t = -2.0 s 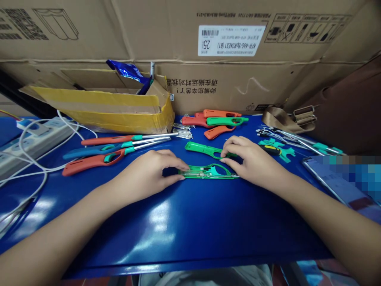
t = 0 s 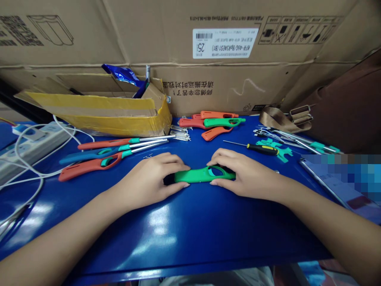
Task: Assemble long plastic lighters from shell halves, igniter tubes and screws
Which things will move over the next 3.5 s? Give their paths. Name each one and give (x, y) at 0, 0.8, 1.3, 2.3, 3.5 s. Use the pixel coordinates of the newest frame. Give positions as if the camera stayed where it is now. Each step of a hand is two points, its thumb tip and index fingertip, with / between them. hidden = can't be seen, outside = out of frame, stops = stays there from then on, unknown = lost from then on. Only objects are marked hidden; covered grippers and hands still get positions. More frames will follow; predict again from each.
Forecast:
green lighter shell half (cover): (201, 174) (200, 171) (198, 163) (197, 181) (199, 176)
green lighter body with igniter tube: (201, 180) (200, 176) (198, 167) (197, 186) (198, 180)
left hand: (187, 183)/(193, 174) (189, 179)/(192, 173) (179, 170)/(182, 163) (197, 191)/(197, 185) (191, 189)/(195, 179)
right hand: (213, 182)/(207, 171) (211, 177)/(207, 177) (216, 168)/(219, 169) (209, 187)/(201, 180) (210, 184)/(220, 182)

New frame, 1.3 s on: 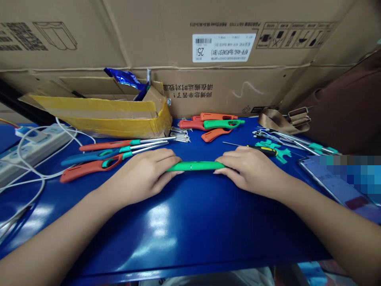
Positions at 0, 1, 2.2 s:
green lighter shell half (cover): (198, 164) (197, 182) (198, 177)
green lighter body with igniter tube: (198, 168) (197, 187) (198, 181)
left hand: (179, 171)/(182, 165) (197, 192)/(197, 186) (192, 190)/(195, 180)
right hand: (216, 169)/(219, 171) (209, 188)/(201, 181) (210, 185)/(219, 183)

